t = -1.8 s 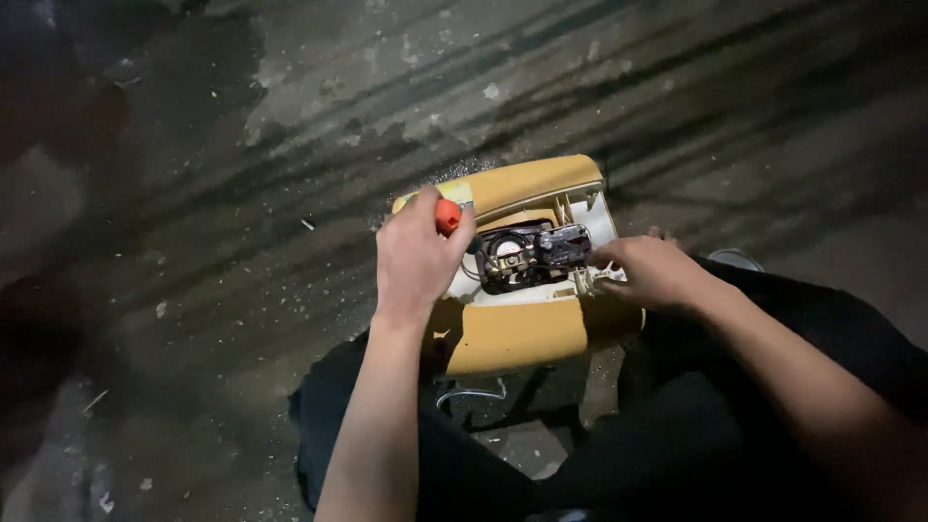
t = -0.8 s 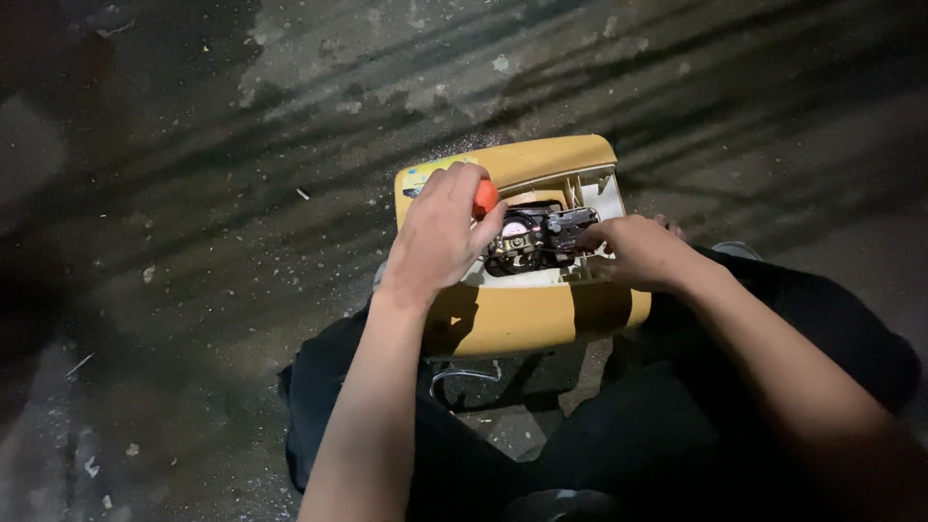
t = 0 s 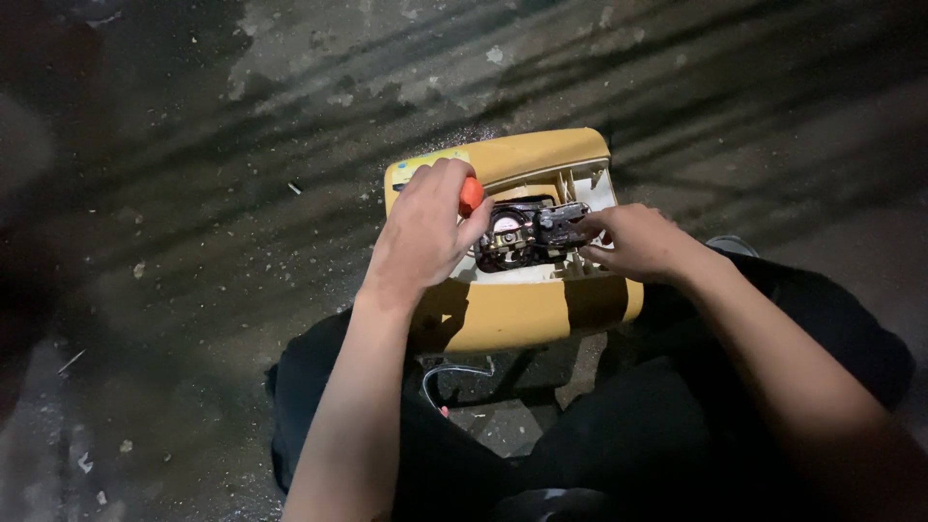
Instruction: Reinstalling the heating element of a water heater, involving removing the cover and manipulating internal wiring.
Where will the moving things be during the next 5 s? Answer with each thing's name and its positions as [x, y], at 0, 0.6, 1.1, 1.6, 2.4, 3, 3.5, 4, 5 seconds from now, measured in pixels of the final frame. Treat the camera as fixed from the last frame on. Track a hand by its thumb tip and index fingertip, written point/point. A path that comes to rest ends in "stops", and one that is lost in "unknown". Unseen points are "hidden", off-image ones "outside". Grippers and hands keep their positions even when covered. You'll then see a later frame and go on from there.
screwdriver with orange and dark blue handle: [470, 196] [531, 186] [505, 185] [516, 186] [502, 189] [486, 186] [494, 184] [488, 186] [485, 181]
left hand: [489, 198]/[470, 192] [550, 190]/[515, 187] [527, 190]/[510, 175] [525, 196]/[520, 175] [518, 203]/[506, 179] [519, 196]/[487, 174] [502, 190]/[501, 162] [515, 196]/[491, 172] [499, 192]/[487, 165]
right hand: [585, 250]/[583, 241] [516, 240]/[527, 216] [521, 190]/[530, 192] [513, 205]/[522, 195] [492, 223]/[498, 203] [488, 210]/[485, 183] [487, 217]/[483, 173] [481, 212]/[476, 137] [480, 212]/[468, 141]

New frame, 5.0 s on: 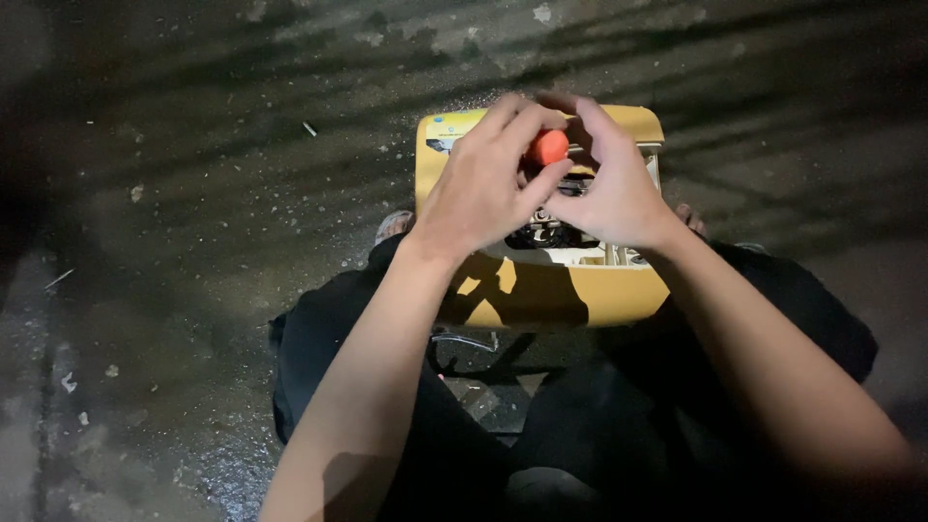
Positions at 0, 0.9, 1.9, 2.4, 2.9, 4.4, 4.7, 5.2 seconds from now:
screwdriver with orange and dark blue handle: [550, 149] [547, 154] [549, 152] [550, 162] [557, 157] [514, 146] [506, 142] [448, 123]
left hand: [564, 165]/[555, 132] [567, 169]/[553, 137] [570, 174]/[561, 132] [574, 179]/[545, 144] [569, 182]/[553, 132] [553, 151]/[511, 131] [546, 142]/[502, 126] [450, 72]/[415, 107]
right hand: [534, 184]/[535, 101] [528, 195]/[530, 96] [529, 191]/[540, 88] [525, 202]/[536, 114] [540, 201]/[529, 100] [517, 221]/[525, 224] [519, 212]/[528, 222] [511, 218]/[518, 216]

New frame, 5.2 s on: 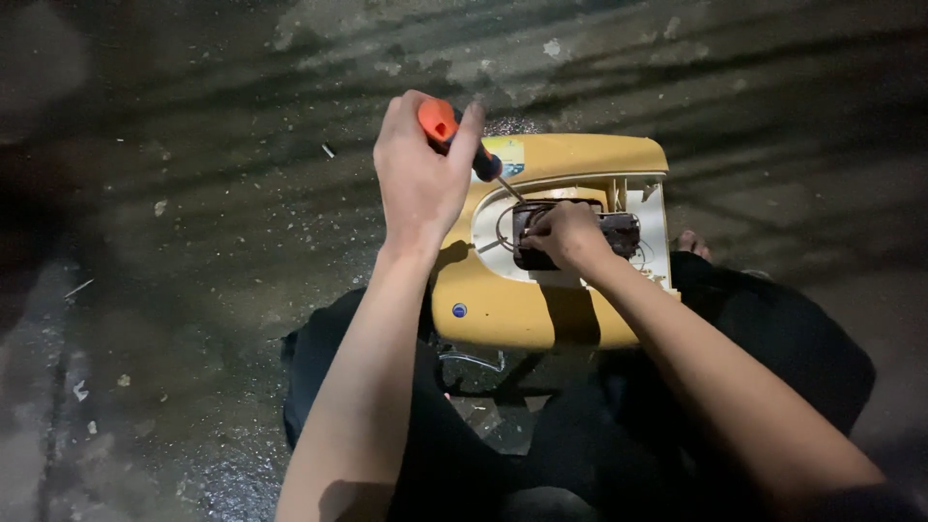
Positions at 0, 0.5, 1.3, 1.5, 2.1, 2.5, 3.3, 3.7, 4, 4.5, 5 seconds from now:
screwdriver with orange and dark blue handle: [471, 151] [471, 149] hidden hidden [460, 153] [596, 166] [597, 168] [608, 175] [613, 200] [608, 195] [628, 196]
right hand: [523, 240]/[529, 238] [527, 235]/[532, 239] [789, 416]/[782, 414] [721, 380]/[717, 380] [718, 359]/[723, 353] outside [678, 225]/[678, 213] [633, 223]/[635, 204] [595, 217]/[603, 212] [606, 215]/[606, 219] [603, 221]/[612, 219]

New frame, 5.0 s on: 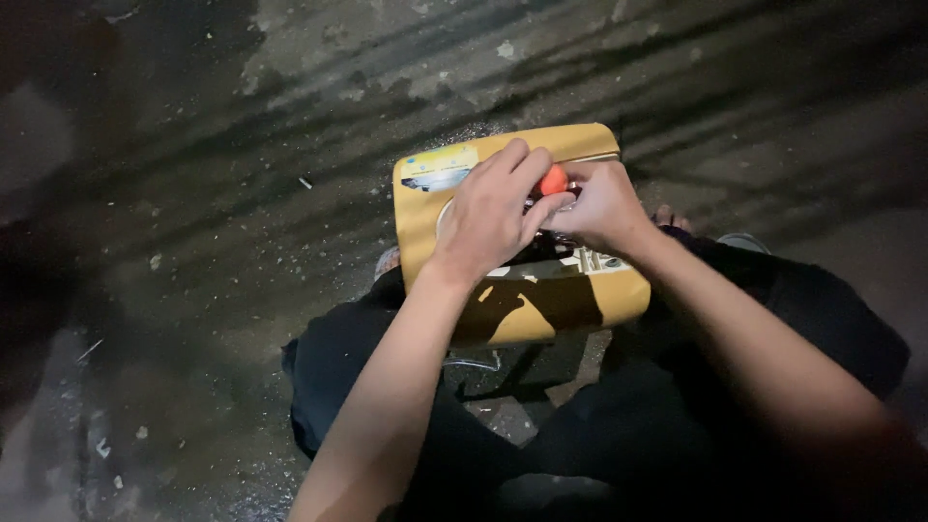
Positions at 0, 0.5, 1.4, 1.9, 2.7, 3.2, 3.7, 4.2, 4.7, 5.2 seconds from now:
left hand: [574, 200]/[547, 180] [568, 197]/[533, 181] [563, 199]/[561, 163] [570, 203]/[543, 170] [559, 192]/[544, 166] [568, 197]/[549, 166] [567, 202]/[553, 170] [574, 199]/[547, 163] [566, 188]/[562, 158] [567, 188]/[554, 156]
right hand: [549, 208]/[558, 206] [547, 202]/[542, 189] [543, 212]/[541, 196] [534, 212]/[529, 155] [531, 213]/[524, 142] [539, 208]/[526, 130] [537, 213]/[521, 127] [532, 215]/[528, 123] [537, 213]/[530, 121] [536, 214]/[536, 124]

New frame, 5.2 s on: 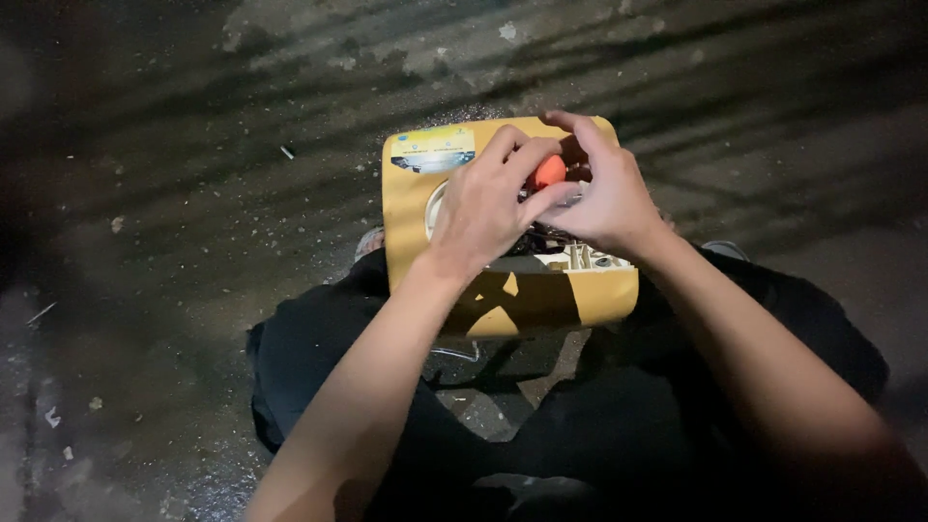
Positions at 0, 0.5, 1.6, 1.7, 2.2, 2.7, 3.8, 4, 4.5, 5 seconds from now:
screwdriver with orange and dark blue handle: [550, 173] [555, 181] [549, 175] [540, 178] [541, 177] [520, 175] [523, 194] [532, 195] [505, 196] [486, 184]
left hand: [575, 183]/[563, 147] [575, 188]/[566, 160] [570, 191]/[563, 155] [572, 193]/[544, 163] [565, 192]/[558, 151] [558, 182]/[509, 168] [549, 202]/[536, 169] [545, 202]/[553, 165] [546, 191]/[494, 188] [496, 154]/[459, 158]
right hand: [537, 208]/[546, 112] [536, 212]/[537, 114] [532, 212]/[531, 116] [531, 212]/[536, 117] [533, 209]/[530, 126] [535, 225]/[536, 206] [528, 219]/[528, 204] [525, 220]/[524, 208] [521, 228]/[526, 219] [523, 215]/[520, 204]

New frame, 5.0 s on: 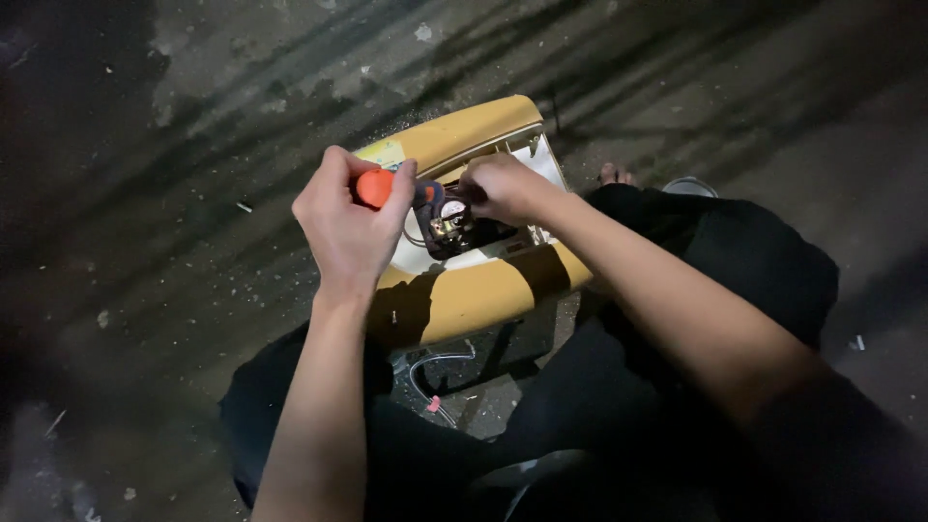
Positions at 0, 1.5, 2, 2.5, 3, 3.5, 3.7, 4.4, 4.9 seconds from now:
screwdriver with orange and dark blue handle: [406, 191] [269, 192] [346, 169] [394, 168] [377, 172] [359, 175] [354, 181] [471, 170] [513, 173]
left hand: [407, 161]/[373, 174] [229, 180]/[234, 188] [261, 142]/[282, 166] [383, 136]/[366, 155] [390, 142]/[358, 160] [368, 147]/[344, 166] [360, 151]/[334, 169] [484, 156]/[454, 152] [544, 160]/[504, 171]
right hand: [472, 206]/[467, 197] [661, 275]/[662, 275] [666, 264]/[668, 257] [690, 123]/[684, 108] [539, 217]/[524, 165] [525, 226]/[509, 181] [528, 224]/[510, 182] [598, 167]/[597, 161] [572, 176]/[560, 148]

